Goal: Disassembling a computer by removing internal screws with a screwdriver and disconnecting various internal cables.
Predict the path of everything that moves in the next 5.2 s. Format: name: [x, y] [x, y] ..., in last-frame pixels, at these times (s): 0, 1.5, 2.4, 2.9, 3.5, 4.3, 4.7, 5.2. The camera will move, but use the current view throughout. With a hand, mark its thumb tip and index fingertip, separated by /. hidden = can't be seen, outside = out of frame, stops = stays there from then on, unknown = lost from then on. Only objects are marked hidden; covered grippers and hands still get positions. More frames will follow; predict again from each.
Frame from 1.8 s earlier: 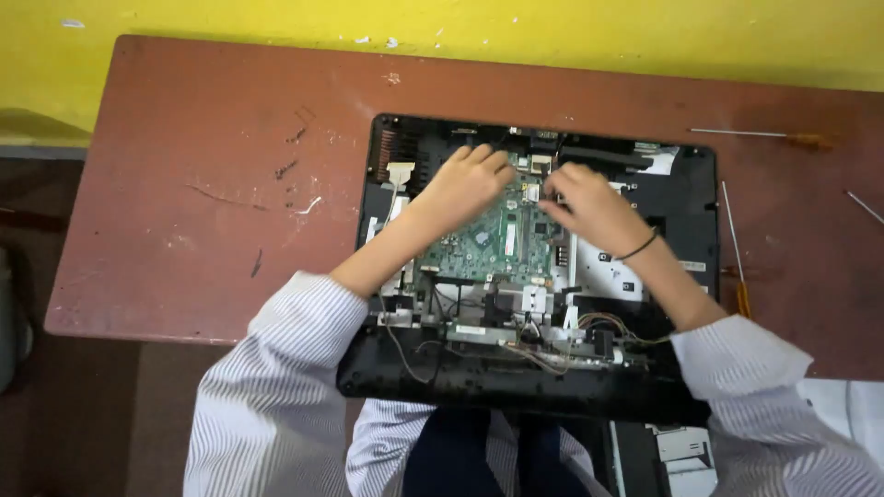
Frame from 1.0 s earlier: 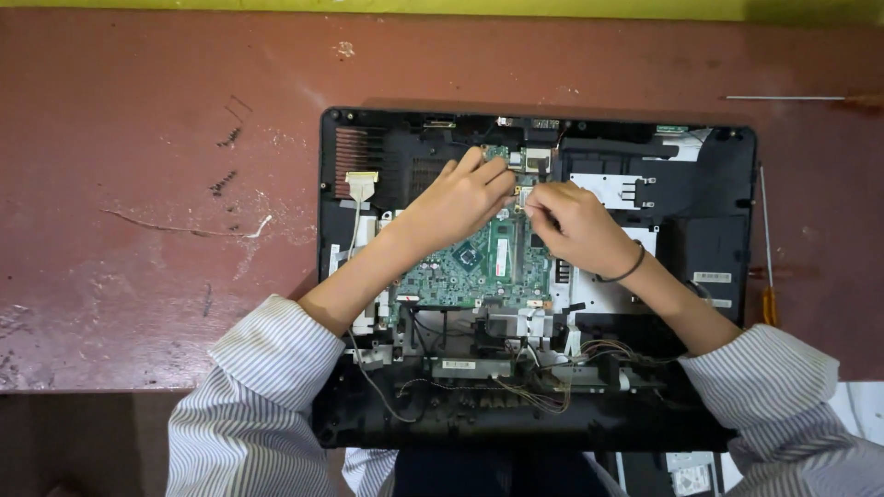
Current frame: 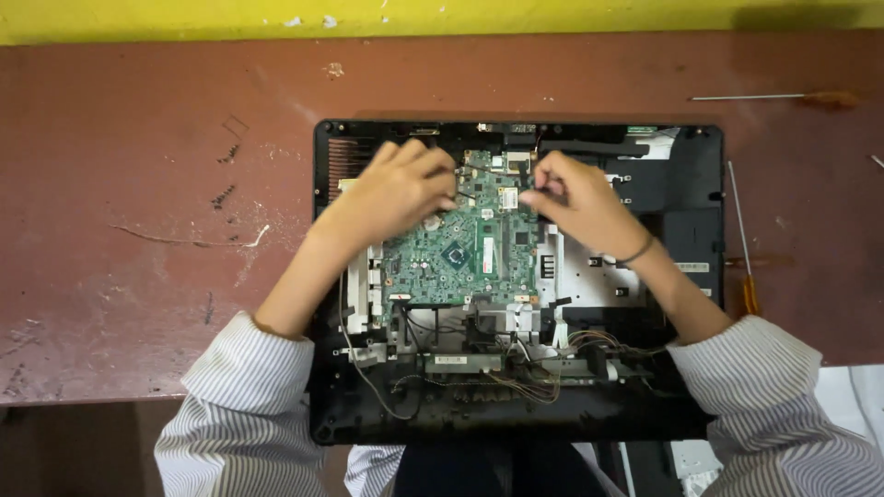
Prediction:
long orange-handled screwdriver: [746, 257] [874, 229] [589, 165] [585, 164] [568, 152] [580, 159] [579, 174] [583, 159]
thin black antenna wire: [533, 171] hidden [595, 267] stops
left hand: [450, 204]/[444, 197] [520, 219]/[524, 226] [494, 228]/[498, 181] [490, 228]/[500, 188] [512, 211]/[527, 174] [552, 210]/[529, 211] [546, 219]/[544, 213] [547, 218]/[530, 212]
right hand: [527, 201]/[541, 187] outside [657, 149]/[650, 102] [655, 132]/[656, 88] [617, 143]/[581, 170] [580, 147]/[695, 166] [566, 239]/[552, 153] [564, 210]/[556, 103]

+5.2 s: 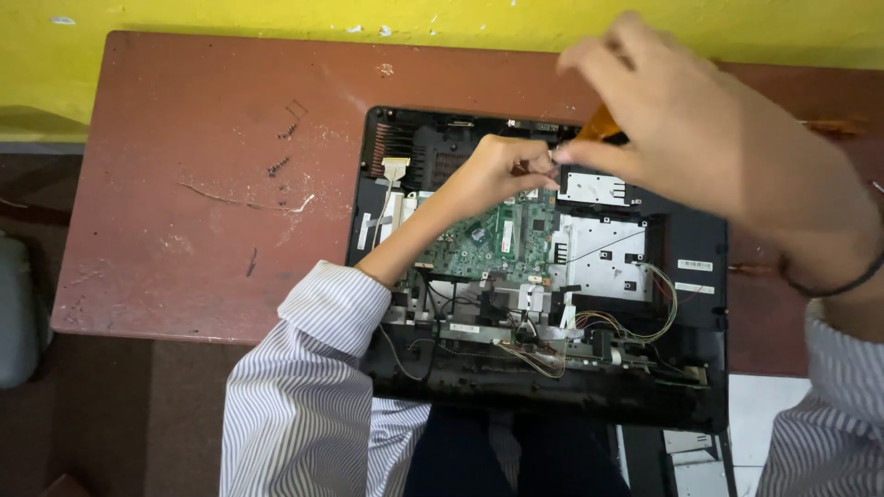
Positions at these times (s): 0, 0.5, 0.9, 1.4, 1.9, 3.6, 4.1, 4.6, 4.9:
long orange-handled screwdriver: [591, 131] [576, 147] [565, 138] [589, 152] [631, 148] hidden hidden hidden [839, 321]
left hand: [557, 189]/[543, 182] [559, 194]/[540, 185] [545, 184]/[549, 182] [523, 183]/[530, 174] [494, 198]/[535, 177] [286, 214]/[286, 214] [263, 221]/[261, 211] [463, 206]/[464, 190] [520, 175]/[518, 162]
right hand: [570, 158]/[568, 67] [549, 120]/[597, 68] [562, 120]/[560, 69] [629, 81]/[627, 132] [747, 73]/[707, 130] unknown

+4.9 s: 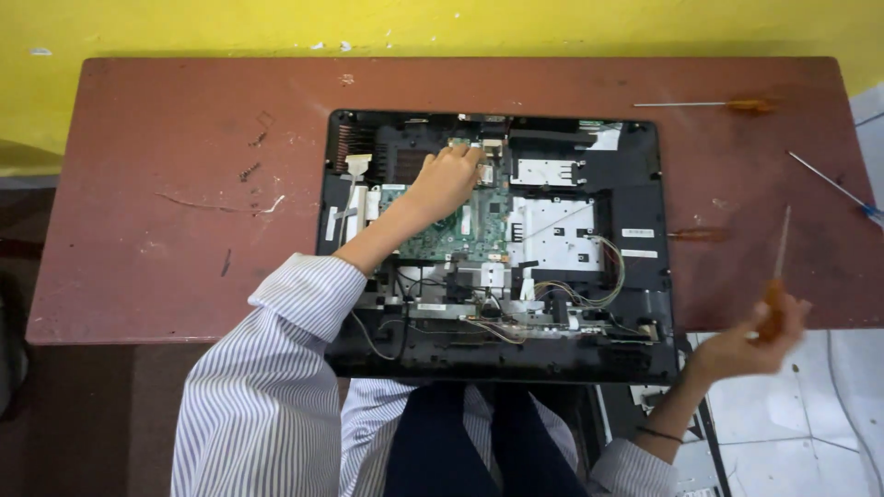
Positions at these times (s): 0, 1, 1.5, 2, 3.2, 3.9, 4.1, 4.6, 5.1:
long orange-handled screwdriver: [776, 283] [734, 282] stops
small silver wireless card: [485, 174] [597, 409] [636, 419] [601, 392] hidden hidden hidden hidden hidden
left hand: [479, 172]/[477, 160] [631, 421]/[636, 414] [655, 477]/[652, 476] [613, 464]/[611, 463] [411, 270]/[413, 260] [454, 232]/[450, 201] [454, 236]/[450, 202] [449, 237]/[448, 202] [445, 232]/[442, 206]
right hand: [768, 305]/[784, 299] [644, 443]/[649, 418] [646, 425]/[640, 423] [605, 397]/[605, 400] unknown

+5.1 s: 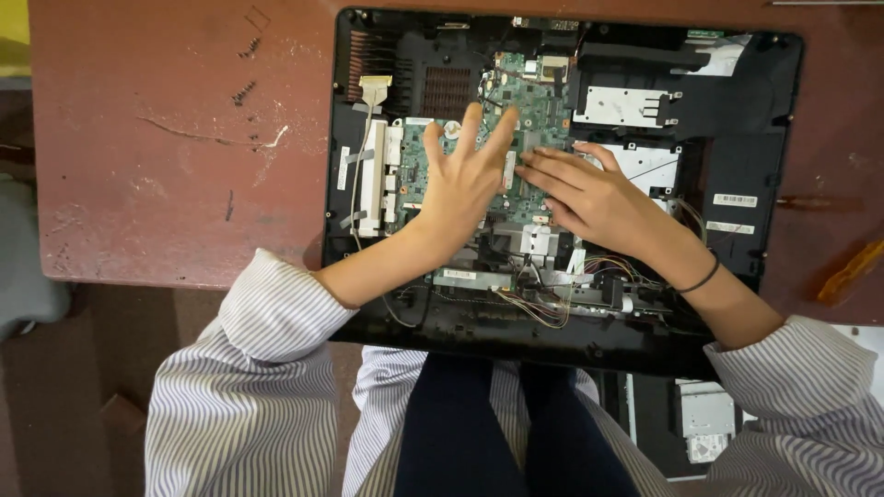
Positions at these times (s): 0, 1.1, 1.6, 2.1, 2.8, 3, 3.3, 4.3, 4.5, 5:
left hand: [493, 175]/[494, 145] [500, 188]/[505, 130] [500, 176]/[515, 106] [494, 186]/[498, 129] [499, 182]/[491, 121] [500, 184]/[495, 109] [498, 183]/[500, 99] [503, 175]/[509, 123] [507, 173]/[510, 121] [510, 176]/[518, 110]
right hand: [545, 201]/[521, 173] [548, 197]/[520, 169] [548, 196]/[519, 172] [546, 195]/[516, 172] [547, 192]/[517, 169] [547, 190]/[517, 169] [548, 190]/[512, 176] [510, 193]/[512, 191] stops

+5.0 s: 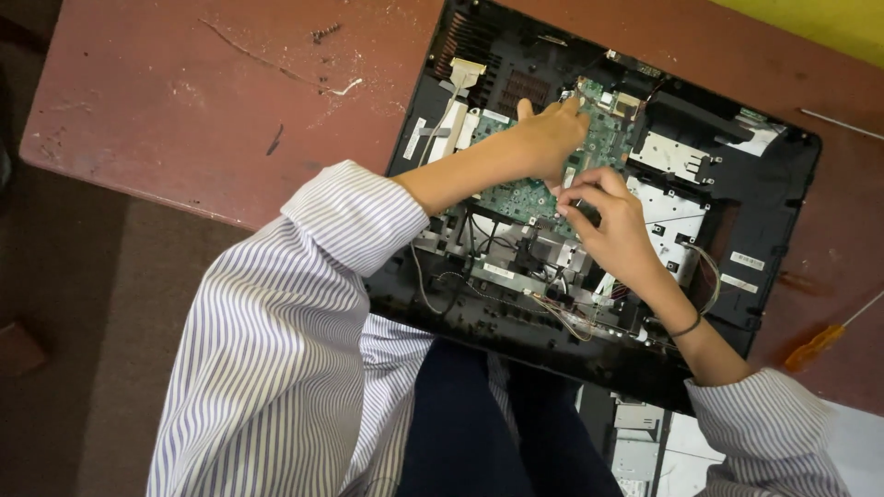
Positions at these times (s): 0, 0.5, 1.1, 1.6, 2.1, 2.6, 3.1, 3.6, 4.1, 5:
green RAM module: [569, 174] [562, 162] [553, 234] outside [570, 407] [591, 406] stops
left hand: [551, 194]/[575, 135] [551, 169]/[549, 136] [531, 220]/[515, 207] outside outside outside [490, 493]/[530, 491] [489, 187]/[493, 177] [509, 148]/[505, 144] [512, 155]/[519, 134]
right hand: [560, 207]/[560, 206] [566, 215]/[566, 205] [616, 277]/[612, 234] outside [568, 407]/[562, 409] [562, 420]/[567, 424] [604, 411]/[613, 409] [864, 390]/[820, 371] [692, 314]/[695, 293] [673, 315]/[676, 296]

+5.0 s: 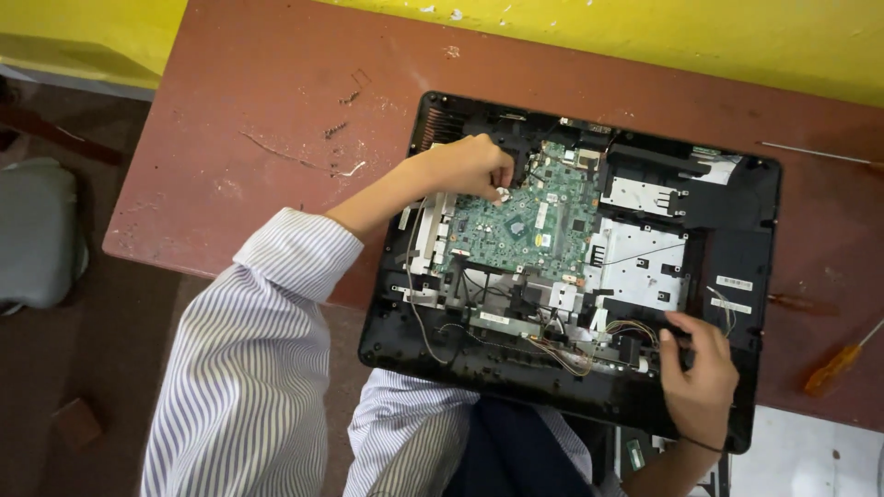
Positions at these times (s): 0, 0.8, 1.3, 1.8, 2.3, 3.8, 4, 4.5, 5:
silver coin cell battery: [503, 195] [507, 190] [641, 457] outside [640, 486] hidden hidden hidden hidden
multicolored wire cable: [559, 358] [559, 358] [559, 358] [559, 358] [559, 358] [559, 358] [559, 358] [558, 374] [653, 340]
left hand: [497, 206]/[500, 188] [510, 190]/[507, 189] [635, 472]/[634, 458] outside [625, 481]/[619, 472] [490, 329]/[501, 304] [506, 344]/[519, 319] [508, 332]/[509, 318] [493, 303]/[483, 276]
right hand: [668, 335]/[668, 316] [665, 332]/[662, 316] [640, 463]/[620, 452] outside [646, 492]/[630, 485] [709, 299]/[703, 293] [560, 371]/[573, 342] [552, 397]/[555, 395] [651, 328]/[693, 305]

